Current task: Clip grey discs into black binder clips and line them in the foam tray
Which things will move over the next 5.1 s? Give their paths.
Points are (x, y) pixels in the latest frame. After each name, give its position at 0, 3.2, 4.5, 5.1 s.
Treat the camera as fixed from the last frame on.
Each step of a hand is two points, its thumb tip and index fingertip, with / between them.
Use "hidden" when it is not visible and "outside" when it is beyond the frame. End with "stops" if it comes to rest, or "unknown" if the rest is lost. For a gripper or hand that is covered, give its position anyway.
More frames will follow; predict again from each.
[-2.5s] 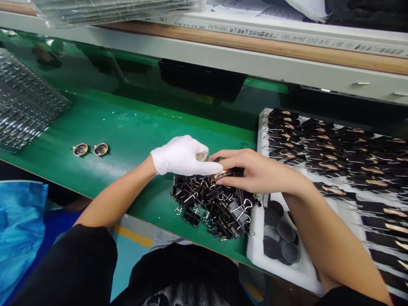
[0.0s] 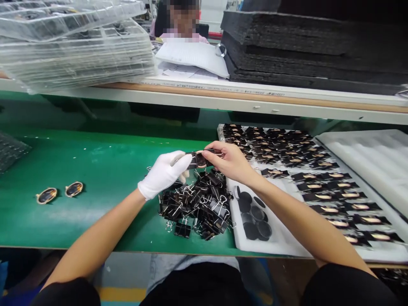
rose-gold watch case: (75, 189) (125, 179) (194, 141) (198, 144)
grey disc: hidden (243, 174) (196, 141) (199, 143)
left hand: (195, 155)/(189, 168) (140, 181)/(128, 170) (201, 148)/(199, 141) (171, 165)/(161, 166)
right hand: (200, 152)/(202, 156) (239, 169)/(231, 166) (194, 144)/(194, 141) (198, 142)/(197, 140)

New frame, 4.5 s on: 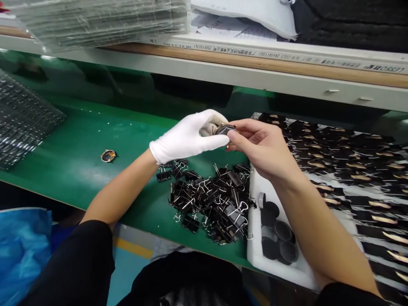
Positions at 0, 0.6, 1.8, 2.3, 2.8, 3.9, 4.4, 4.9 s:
rose-gold watch case: (222, 131) (226, 136) (226, 137) (228, 142) (246, 117) (233, 111) (239, 122) (283, 200)
grey disc: (224, 130) (227, 134) (227, 136) (229, 142) (247, 118) (231, 112) (238, 123) (283, 200)
black binder clip: hidden hidden (220, 130) (222, 129) (231, 125) (214, 113) (219, 122) (252, 185)
left hand: (229, 140)/(227, 130) (188, 153)/(176, 152) (214, 132)/(202, 139) (219, 131)/(195, 140) (225, 130)/(214, 144) (224, 110)/(206, 133) (229, 117)/(210, 139) (273, 191)/(229, 193)
right hand: (223, 134)/(222, 129) (226, 133)/(225, 129) (230, 134)/(224, 132) (231, 138)/(226, 134) (249, 114)/(243, 116) (233, 287)/(220, 274) (230, 282)/(229, 290) outside/(264, 299)

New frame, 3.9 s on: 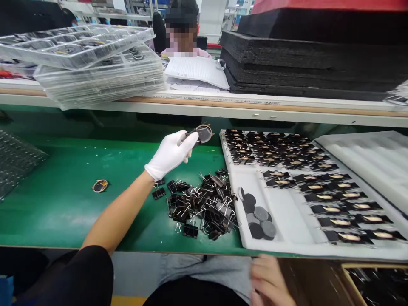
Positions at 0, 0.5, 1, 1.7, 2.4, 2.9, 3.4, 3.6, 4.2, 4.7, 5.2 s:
rose-gold watch case: (204, 133) (209, 139) (241, 179) (275, 181) (202, 145) (199, 153) (197, 156) (195, 159) (195, 159) (198, 152) (205, 149)
grey disc: (203, 134) (209, 140) (241, 179) (277, 182) (202, 145) (199, 155) (197, 158) (195, 161) (195, 162) (197, 154) (204, 150)
black binder clip: (193, 136) (197, 141) (223, 175) (271, 197) (208, 153) (208, 157) (207, 160) (204, 163) (206, 164) (207, 157) (213, 154)
black binder clip: hidden hidden hidden hidden (201, 134) (202, 142) (200, 145) (197, 148) (189, 149) (189, 149) (195, 145)
left hand: (199, 134)/(190, 150) (202, 137)/(194, 153) (233, 174)/(213, 185) (164, 172)/(147, 179) (199, 129)/(188, 146) (189, 115)/(198, 136) (196, 117)/(197, 139) (194, 119)/(195, 141) (182, 109)/(187, 140) (178, 110)/(183, 140) (193, 118)/(191, 142)
right hand: (240, 279)/(226, 270) (240, 289)/(241, 299) (262, 266)/(253, 255) (275, 177)/(261, 181) (201, 142)/(198, 146) (197, 156)/(193, 153) (197, 160)/(193, 159) (196, 162)/(192, 161) (196, 165)/(191, 161) (198, 156)/(195, 151) (201, 151)/(200, 149)

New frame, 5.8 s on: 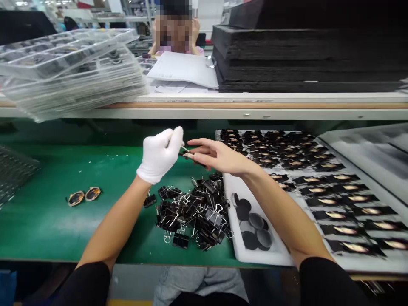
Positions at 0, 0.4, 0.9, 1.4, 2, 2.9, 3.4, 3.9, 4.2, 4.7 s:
rose-gold watch case: (200, 161) (207, 165) (230, 198) (288, 194) (285, 194) (288, 196) hidden hidden hidden hidden
rose-gold watch case: (93, 194) (93, 194) (93, 194) (93, 194) (93, 194) (94, 195) (94, 196) (127, 184) (160, 165) (185, 144)
grey disc: (200, 162) (207, 166) (230, 195) (287, 195) (285, 195) (288, 197) hidden hidden hidden hidden
grey disc: hidden hidden hidden hidden hidden hidden (261, 223) (261, 210) (230, 169) (188, 144)
black binder clip: (189, 155) (199, 166) (243, 182) (277, 195) (273, 194) (277, 197) hidden hidden hidden hidden
left hand: (179, 130)/(179, 148) (207, 159)/(202, 166) (233, 188)/(223, 186) (222, 184)/(220, 171) (188, 172)/(189, 165) (125, 161)/(129, 153) (104, 198)/(91, 183) (133, 188)/(128, 175) (164, 172)/(163, 162) (186, 148)/(193, 141)
right hand: (187, 159)/(183, 147) (203, 166)/(203, 156) (230, 186)/(224, 183) (294, 195)/(287, 191) (286, 197)/(286, 192) (289, 197)/(291, 193) unknown

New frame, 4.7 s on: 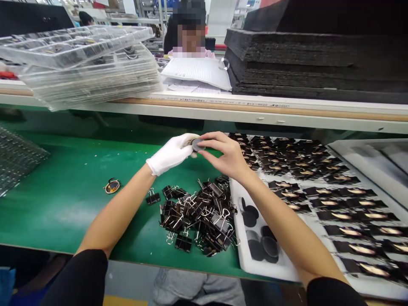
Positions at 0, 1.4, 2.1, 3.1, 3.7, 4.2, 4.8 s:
rose-gold watch case: (195, 144) (209, 148) (206, 165) (216, 154) (219, 155) (232, 140) (227, 149)
grey disc: (198, 144) (207, 147) (202, 165) (214, 150) (215, 149) (233, 132) (219, 144)
black binder clip: hidden hidden (203, 152) (201, 148) (207, 153) (229, 142) (224, 158)
left hand: (196, 149)/(203, 141) (194, 179)/(197, 177) (197, 151)/(182, 159) (201, 151)/(181, 161) (206, 156)/(189, 167) (212, 167)/(204, 175) (186, 146)/(184, 154)
right hand: (201, 150)/(197, 147) (206, 147)/(209, 143) (204, 165)/(201, 161) (214, 152)/(212, 148) (213, 151)/(212, 147) (229, 129)/(215, 136) (217, 144)/(211, 149)

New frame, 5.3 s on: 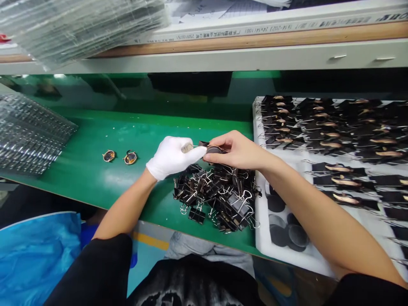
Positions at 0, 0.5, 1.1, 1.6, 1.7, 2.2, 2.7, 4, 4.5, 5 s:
rose-gold watch case: (214, 153) (225, 141) (228, 149) (219, 143) (216, 145) (214, 149) (214, 144) (356, 209) hidden hidden
rose-gold watch case: (131, 157) (131, 157) (131, 157) (131, 157) (131, 157) (131, 157) (131, 157) (131, 157) (131, 157) (149, 164)
grey disc: (215, 151) (226, 139) (229, 149) (218, 141) (218, 141) (216, 143) (214, 146) (355, 212) hidden hidden
black binder clip: (242, 139) (231, 149) (240, 146) hidden hidden hidden (226, 141) hidden hidden hidden
black binder clip: (204, 147) (202, 140) (215, 149) (208, 143) (206, 144) (205, 148) (204, 145) (334, 207) hidden hidden
left hand: (203, 147)/(183, 156) (198, 139)/(184, 153) (208, 151)/(193, 161) (195, 130)/(199, 153) (195, 127)/(201, 160) (205, 137)/(203, 161) (206, 142)/(200, 157) (194, 136)/(197, 127) (142, 141)/(144, 141) (153, 151)/(157, 144)
right hand: (201, 163)/(211, 162) (213, 147)/(217, 146) (216, 159)/(225, 157) (216, 140)/(206, 136) (217, 141)/(204, 136) (217, 150)/(210, 153) (219, 159)/(211, 121) (344, 216)/(334, 200) (269, 193)/(258, 181) (249, 177)/(247, 170)

